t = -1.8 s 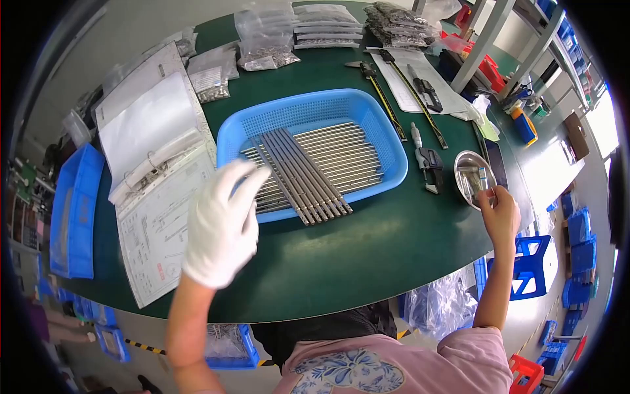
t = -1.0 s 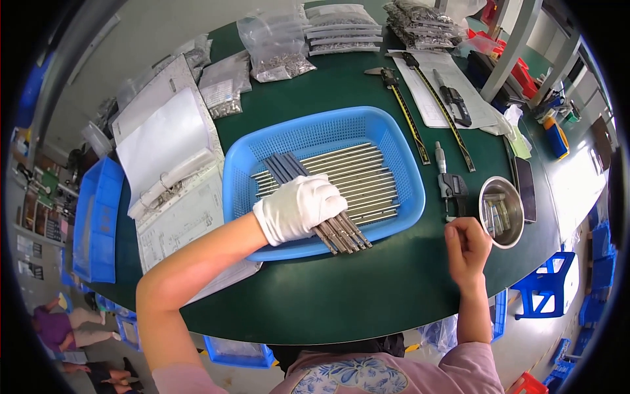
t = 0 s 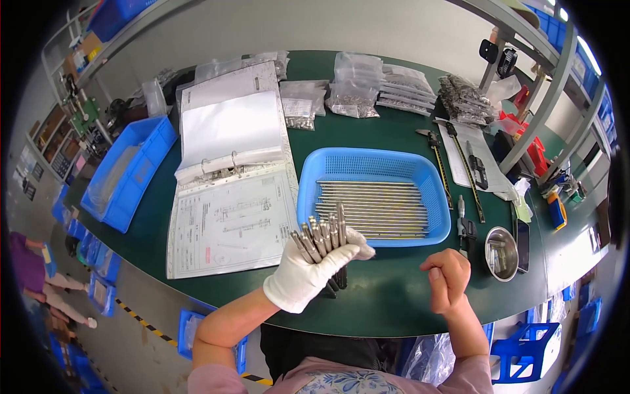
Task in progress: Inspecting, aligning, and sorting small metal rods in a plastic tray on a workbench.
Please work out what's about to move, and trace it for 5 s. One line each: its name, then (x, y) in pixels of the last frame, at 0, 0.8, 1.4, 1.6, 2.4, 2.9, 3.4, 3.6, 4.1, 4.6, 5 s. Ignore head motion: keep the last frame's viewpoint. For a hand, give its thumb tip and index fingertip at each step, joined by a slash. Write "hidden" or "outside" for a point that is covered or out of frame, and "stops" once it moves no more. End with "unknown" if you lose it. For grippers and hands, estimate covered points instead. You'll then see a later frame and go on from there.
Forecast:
bundle of steel rods: (326, 248) (338, 283) (342, 228) (359, 206) (356, 215) stops
thin metal gauge pin: hidden hidden hidden hidden hidden hidden hidden (416, 240) (388, 247) stops
left hand: (353, 247)/(362, 243) (357, 266)/(362, 272) (345, 248)/(343, 241) (338, 229)/(332, 224) (364, 224)/(380, 221) (366, 237)/(379, 217) (370, 237)/(379, 214) (372, 238)/(381, 213) (376, 239)/(383, 210) stops
right hand: (429, 270)/(424, 267) (397, 226)/(390, 224) (466, 233)/(454, 231) (449, 250)/(439, 251) (387, 270)/(393, 266) (371, 280)/(377, 275) (407, 262)/(406, 258) (414, 242)/(413, 235) (394, 243)/(396, 238) (399, 242)/(399, 238) (400, 243)/(398, 240)

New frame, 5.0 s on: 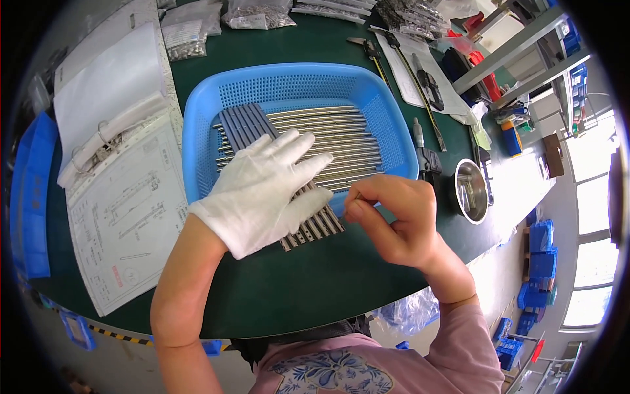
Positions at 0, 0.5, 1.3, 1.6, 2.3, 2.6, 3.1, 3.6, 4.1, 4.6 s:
bundle of steel rods: (277, 173) (276, 174) (277, 175) (274, 176) (273, 176) (270, 177) (267, 178) (274, 177) (281, 161) (294, 155)
thin metal gauge pin: (345, 214) (364, 210) (350, 215) (360, 208) hidden hidden hidden hidden (478, 249) hidden
left hand: (320, 195)/(317, 155) (319, 196)/(316, 154) (318, 194)/(316, 154) (314, 196)/(313, 155) (307, 201)/(310, 157) (302, 200)/(304, 155) (297, 200)/(302, 155) (303, 199)/(309, 156) (322, 184)/(311, 162) (337, 183)/(334, 163)
right hand: (356, 204)/(352, 200) (365, 209)/(363, 210) (358, 219)/(355, 217) (356, 211)/(364, 212) (449, 256)/(441, 274) (545, 362)/(539, 315) (539, 389)/(537, 345) (539, 388)/(538, 343) (496, 233)/(478, 236) (394, 140)/(391, 147)

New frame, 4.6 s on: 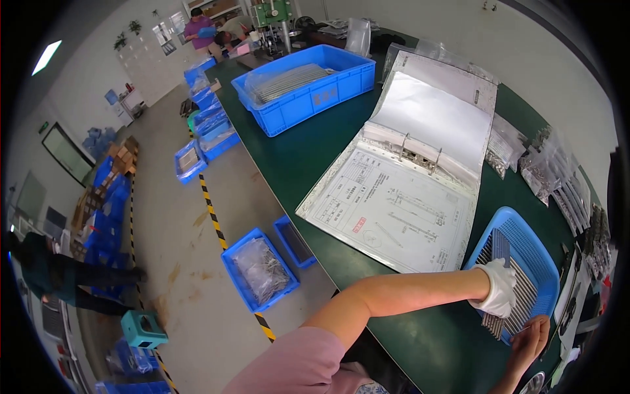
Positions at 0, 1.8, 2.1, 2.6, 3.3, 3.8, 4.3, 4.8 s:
bundle of steel rods: (498, 283) (486, 276) (491, 277) (485, 282) (485, 269) (491, 282) stops
left hand: (502, 317)/(505, 307) (484, 303)/(496, 280) (487, 308)/(498, 282) (487, 312)/(502, 291) (495, 297)/(495, 279) (498, 307)/(509, 283) stops
right hand: (539, 321)/(533, 325) (537, 337)/(538, 342) (559, 318)/(558, 331) (560, 319)/(564, 331) (535, 302)/(537, 296) (518, 330)/(520, 332) (518, 331)/(521, 336) (519, 332)/(518, 342)

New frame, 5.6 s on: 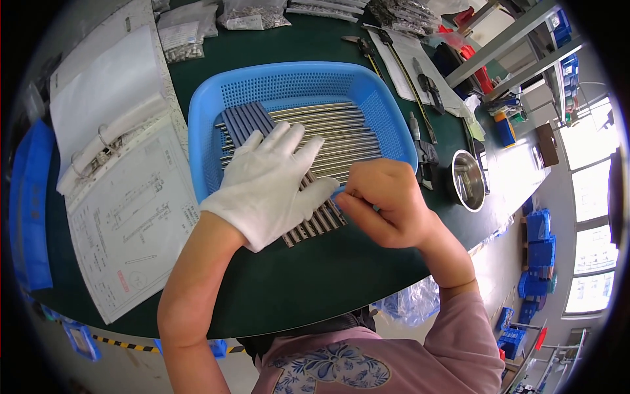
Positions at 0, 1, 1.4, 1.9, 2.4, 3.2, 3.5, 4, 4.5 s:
thin metal gauge pin: (339, 200) (353, 203) (354, 199) (340, 199) (338, 199) (349, 203) (350, 203) (343, 203) (334, 200)
left hand: (324, 183)/(308, 140) (325, 180)/(308, 139) (329, 175)/(312, 136) stops

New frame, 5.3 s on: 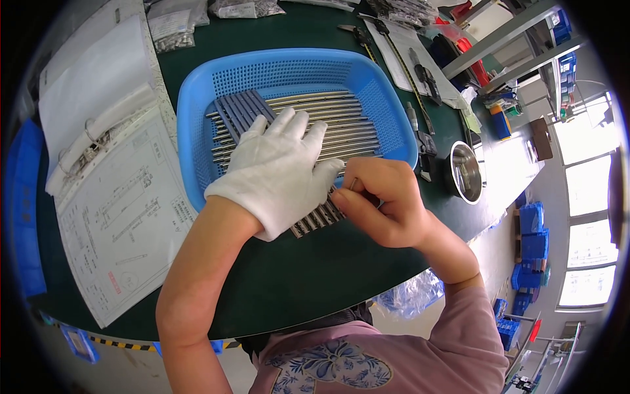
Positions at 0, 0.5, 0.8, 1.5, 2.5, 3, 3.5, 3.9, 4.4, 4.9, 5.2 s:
bundle of steel rods: (278, 162) (280, 162) (280, 162) (280, 161) (281, 160) (276, 159) (264, 159) (257, 160) (269, 156) (276, 159) (279, 158)
thin metal gauge pin: (349, 187) (361, 193) (348, 188) (327, 199) (343, 184) (336, 198) hidden hidden hidden hidden hidden
left hand: (328, 162)/(313, 130) (327, 163)/(313, 131) (326, 163)/(314, 132) (324, 159)/(313, 129) (323, 155)/(317, 133) (306, 156)/(296, 114) (290, 163)/(282, 118) (286, 167)/(276, 121) (299, 156)/(286, 110) (316, 155)/(293, 115) (316, 152)/(294, 112)
right hand: (338, 203)/(354, 205) (343, 202)/(360, 207) (332, 197)/(350, 203) (327, 202)/(349, 203) (332, 199)/(348, 203) (337, 200)/(350, 200) (320, 202)/(343, 201) (315, 212)/(332, 203) (325, 198)/(347, 201) (334, 194)/(353, 198) (326, 196)/(345, 197)

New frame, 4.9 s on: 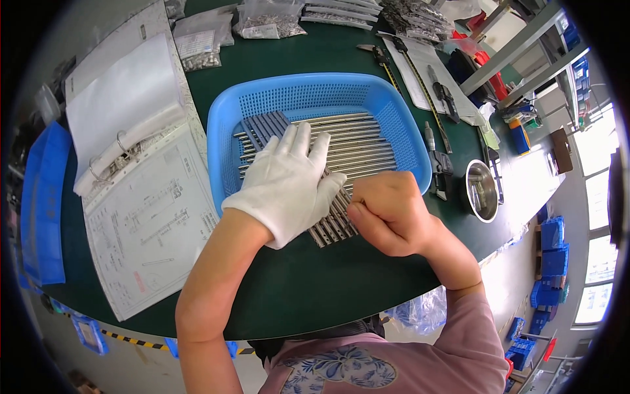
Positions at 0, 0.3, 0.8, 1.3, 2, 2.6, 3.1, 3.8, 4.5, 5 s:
thin metal gauge pin: hidden hidden hidden (364, 211) (349, 209) (353, 212) (356, 214) (351, 219) (343, 221) (337, 222)
right hand: (348, 211)/(366, 216) (341, 213)/(358, 215) (340, 218)/(356, 215) (363, 210)/(374, 213) (348, 209)/(364, 213) (343, 216)/(358, 219) (350, 217)/(369, 221) (350, 214)/(358, 218) (333, 217)/(349, 220) (341, 222)/(360, 230)

